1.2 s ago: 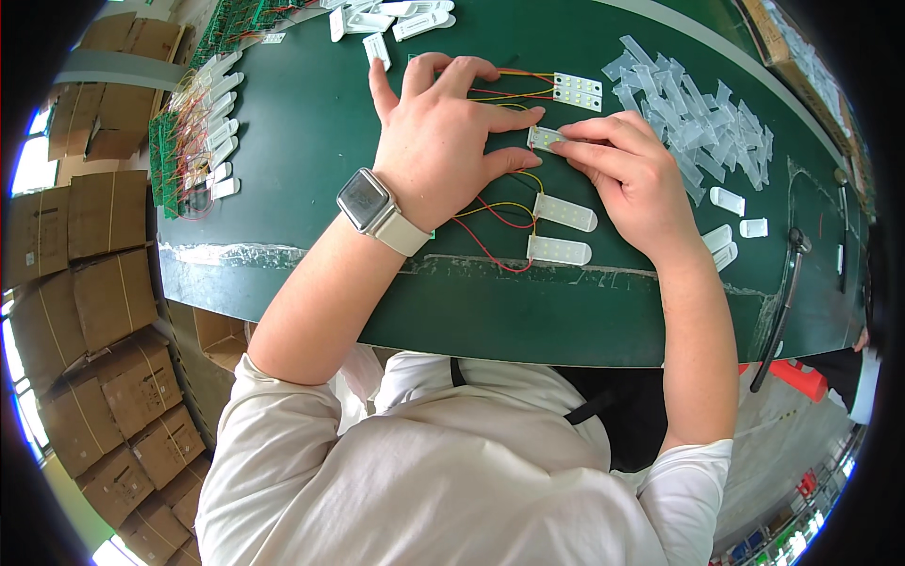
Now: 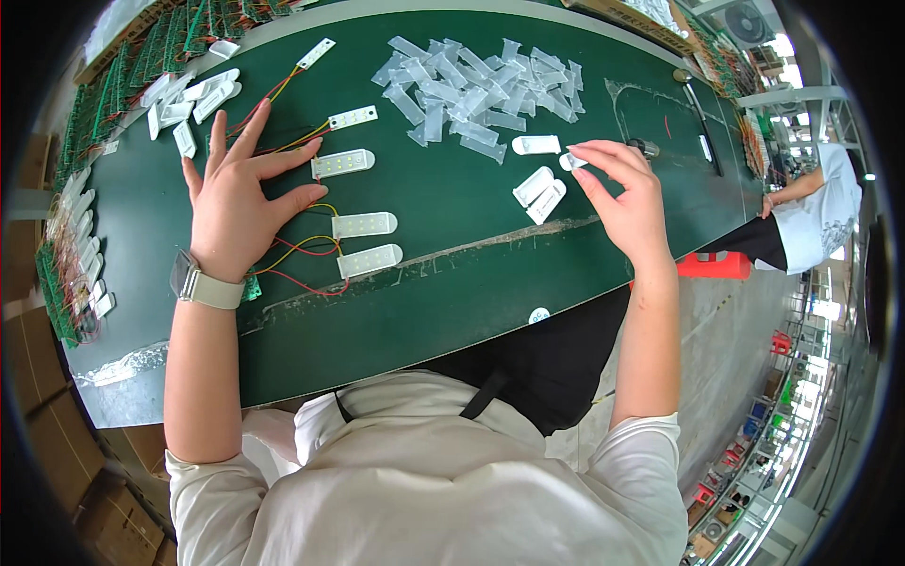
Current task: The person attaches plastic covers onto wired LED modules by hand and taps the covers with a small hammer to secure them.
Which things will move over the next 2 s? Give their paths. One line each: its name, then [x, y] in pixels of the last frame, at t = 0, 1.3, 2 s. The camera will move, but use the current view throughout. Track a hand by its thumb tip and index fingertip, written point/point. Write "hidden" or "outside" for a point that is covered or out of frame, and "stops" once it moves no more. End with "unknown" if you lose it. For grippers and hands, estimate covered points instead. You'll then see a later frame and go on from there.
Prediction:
left hand: [309, 194]/[307, 145] [334, 193]/[328, 144] unknown
right hand: [574, 174]/[571, 149] [377, 165]/[374, 139] [370, 174]/[366, 147]

